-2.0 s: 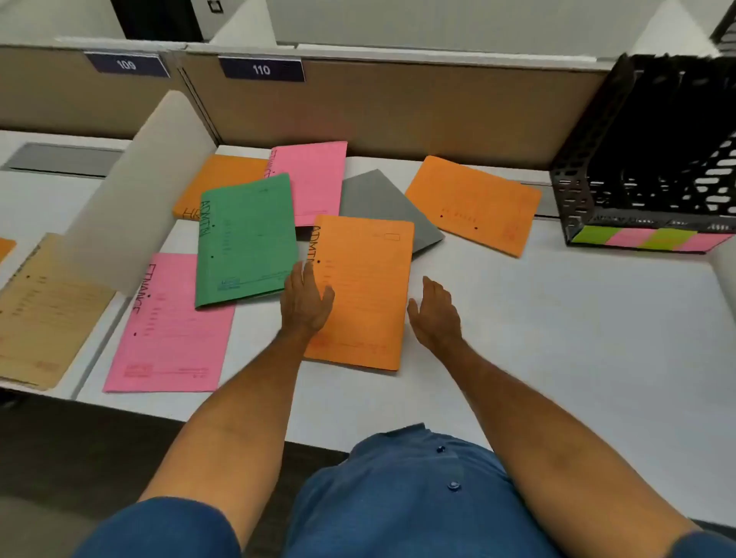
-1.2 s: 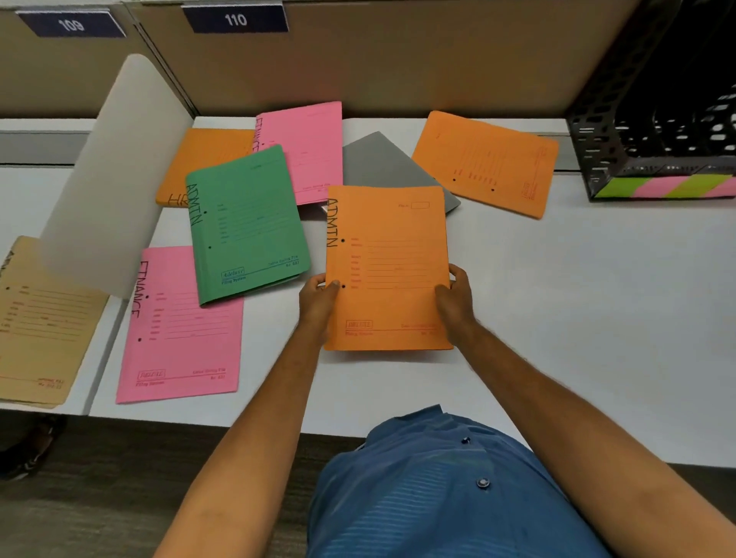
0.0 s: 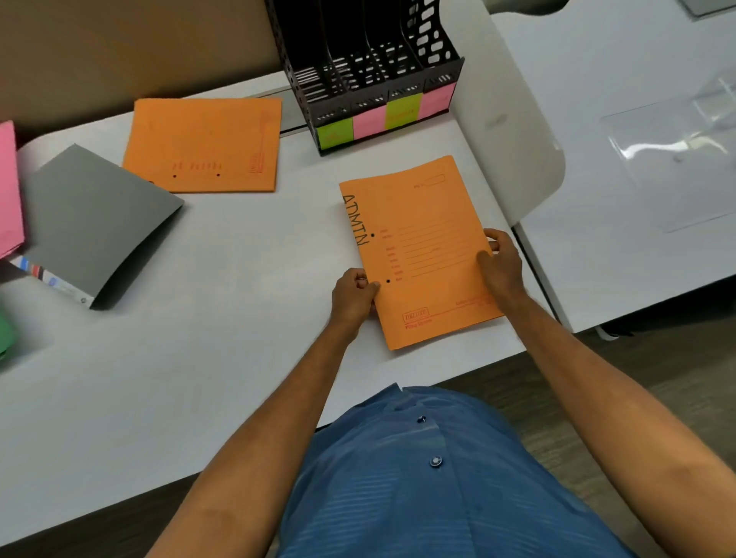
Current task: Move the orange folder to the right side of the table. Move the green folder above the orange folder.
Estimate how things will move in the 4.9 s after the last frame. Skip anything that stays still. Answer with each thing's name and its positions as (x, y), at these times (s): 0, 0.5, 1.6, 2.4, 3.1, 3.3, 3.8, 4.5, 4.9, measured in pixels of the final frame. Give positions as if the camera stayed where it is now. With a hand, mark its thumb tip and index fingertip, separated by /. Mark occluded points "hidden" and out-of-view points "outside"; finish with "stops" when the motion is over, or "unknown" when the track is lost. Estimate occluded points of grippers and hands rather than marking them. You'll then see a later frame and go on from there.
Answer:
orange ADMIN folder: (421, 252) (432, 256) (474, 246) stops
green ADMIN folder: (6, 336) (6, 336) (6, 336) outside outside outside (82, 286) (343, 245) (418, 237)
left hand: (373, 284)/(371, 280) (395, 283)/(386, 276) (140, 340)/(141, 334) outside outside outside (0, 338)/(1, 337) (305, 275)/(293, 273) (382, 270)/(368, 267)
right hand: (485, 254)/(483, 233) (484, 261)/(503, 240) (238, 277)/(242, 255) outside outside outside (138, 319)/(132, 286) (416, 280)/(413, 252) (488, 274)/(487, 245)

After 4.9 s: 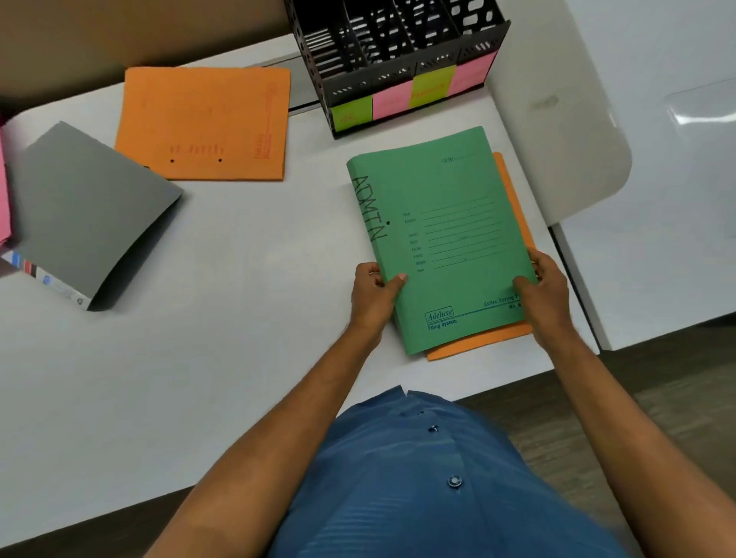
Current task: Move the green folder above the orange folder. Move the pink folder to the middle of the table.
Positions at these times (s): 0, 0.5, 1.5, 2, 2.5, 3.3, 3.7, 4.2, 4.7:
green ADMIN folder: (444, 239) (462, 256) (487, 231) stops
pink FINANCE folder: (5, 196) (5, 196) (5, 196) (5, 196) (5, 196) outside (2, 218) (182, 289) (298, 311)
left hand: (402, 277)/(386, 271) (427, 287)/(408, 281) (245, 288)/(247, 288) outside/(13, 343) outside outside outside (85, 349)/(82, 334) (223, 367)/(221, 347)
right hand: (522, 286)/(523, 251) (538, 294)/(546, 264) (347, 270)/(357, 242) (108, 275)/(119, 247) outside outside (42, 262)/(29, 228) (227, 338)/(230, 315) (345, 362)/(351, 332)

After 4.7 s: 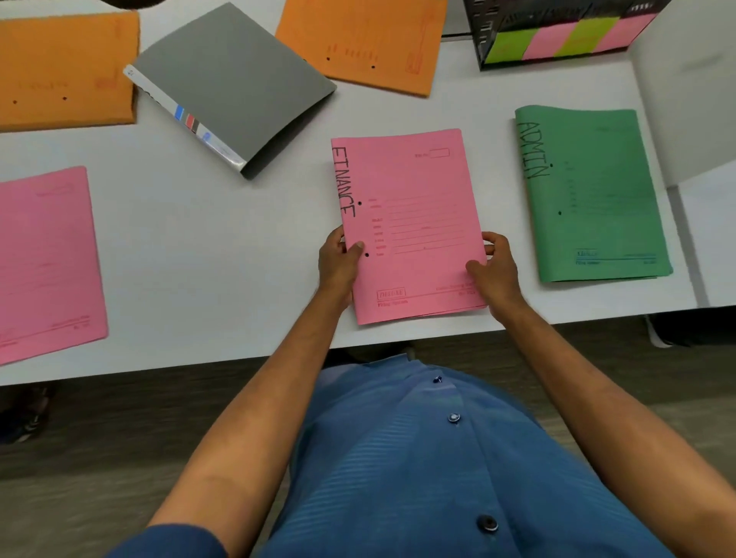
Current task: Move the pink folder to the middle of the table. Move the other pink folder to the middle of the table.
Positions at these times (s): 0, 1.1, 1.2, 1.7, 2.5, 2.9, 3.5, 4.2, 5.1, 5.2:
pink FINANCE folder: (409, 225) (423, 229) (432, 230) (432, 230) (432, 230) (432, 230) (432, 230) (432, 230) hidden hidden
pink FINANCE folder: (46, 265) (46, 265) (46, 265) (46, 265) (46, 266) (37, 267) (162, 216) (413, 216) (427, 233) (427, 232)
left hand: (360, 245)/(355, 230) (374, 249)/(357, 229) (359, 250)/(344, 232) (165, 258)/(157, 243) outside outside (75, 234)/(91, 238) (352, 220)/(346, 215) (379, 246)/(372, 226) (379, 245)/(371, 225)
right hand: (474, 262)/(482, 237) (473, 260)/(486, 234) (459, 255)/(468, 231) (276, 234)/(281, 211) (67, 259)/(77, 255) (72, 258)/(75, 251) (220, 216)/(224, 197) (481, 216)/(486, 194) (474, 256)/(497, 223) (474, 255)/(495, 223)

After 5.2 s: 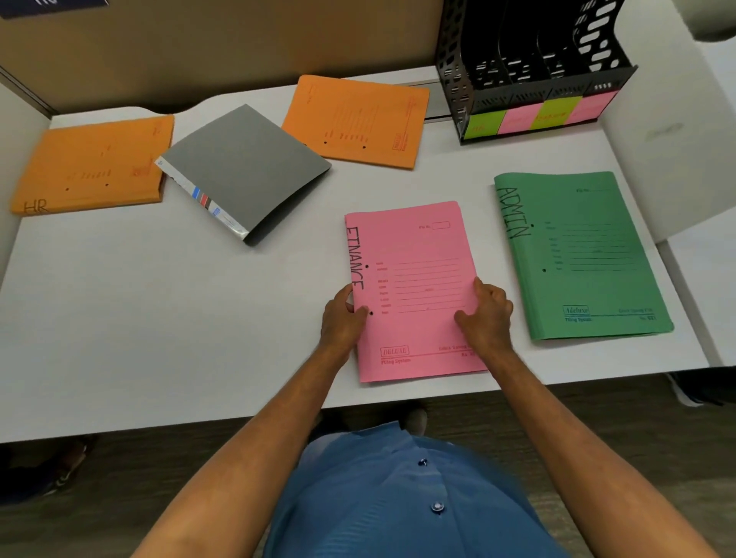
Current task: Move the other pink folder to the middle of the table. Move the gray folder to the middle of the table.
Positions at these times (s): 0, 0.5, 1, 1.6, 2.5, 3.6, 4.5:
gray folder: (244, 171) (244, 171) (244, 171) (233, 166) (246, 232) (270, 286) (264, 291)
left hand: (365, 305)/(359, 286) (290, 285)/(290, 278) (190, 229)/(194, 234) (207, 193)/(214, 202) (198, 256)/(202, 247) (222, 311)/(216, 304) (154, 270)/(152, 269)
right hand: (459, 313)/(480, 281) (389, 264)/(395, 244) (285, 173)/(298, 161) (280, 157)/(305, 151) (294, 265)/(310, 252) (305, 328)/(320, 296) (253, 249)/(267, 222)

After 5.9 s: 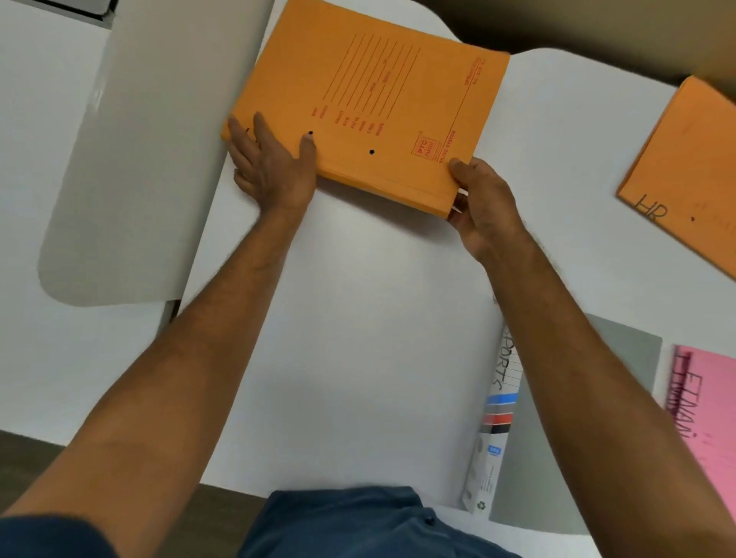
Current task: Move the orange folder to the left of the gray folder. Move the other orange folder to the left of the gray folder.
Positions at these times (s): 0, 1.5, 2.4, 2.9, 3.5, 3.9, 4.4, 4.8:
darker orange HR folder: (368, 104) (373, 325) (298, 284) stops
bright orange HR folder: (690, 173) (690, 173) (690, 173) (690, 173) (690, 173) (689, 193) (723, 182) (663, 248)
left hand: (309, 140)/(251, 120) (296, 355)/(291, 326) (402, 360)/(384, 321) (592, 307)/(571, 263) (675, 204)/(634, 168) (677, 182)/(671, 179) outside/(713, 203) (685, 328)/(670, 300)
right hand: (453, 168)/(445, 160) (414, 446)/(461, 394) (496, 431)/(507, 386) outside outside outside outside outside

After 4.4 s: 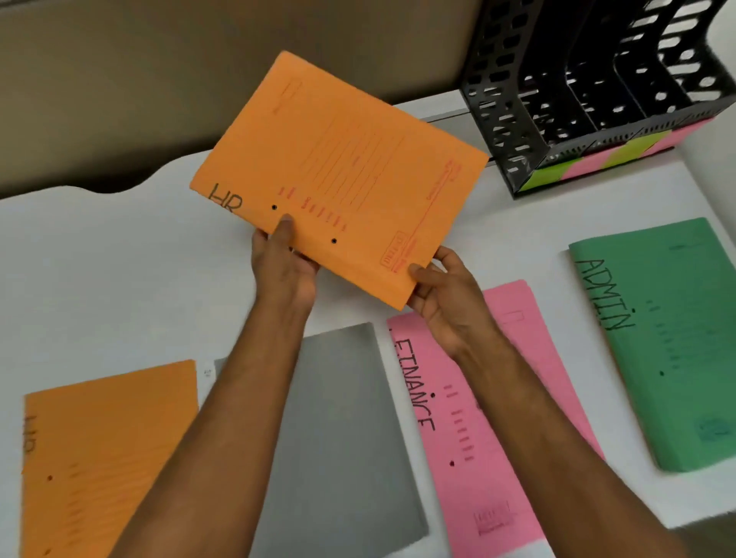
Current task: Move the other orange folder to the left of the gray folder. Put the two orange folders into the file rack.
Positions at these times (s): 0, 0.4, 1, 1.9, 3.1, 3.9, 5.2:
darker orange HR folder: (98, 460) (98, 460) (98, 460) hidden (144, 432) (323, 392) outside
bright orange HR folder: (339, 178) (265, 288) (115, 494) (116, 501) (58, 517) (292, 533) outside
left hand: (297, 228)/(281, 216) (188, 359)/(190, 336) outside/(2, 527) (5, 552)/(1, 518) outside outside outside
right hand: (405, 280)/(410, 256) (395, 371)/(400, 351) (148, 554)/(164, 503) outside/(176, 502) outside/(145, 509) outside/(484, 542) outside

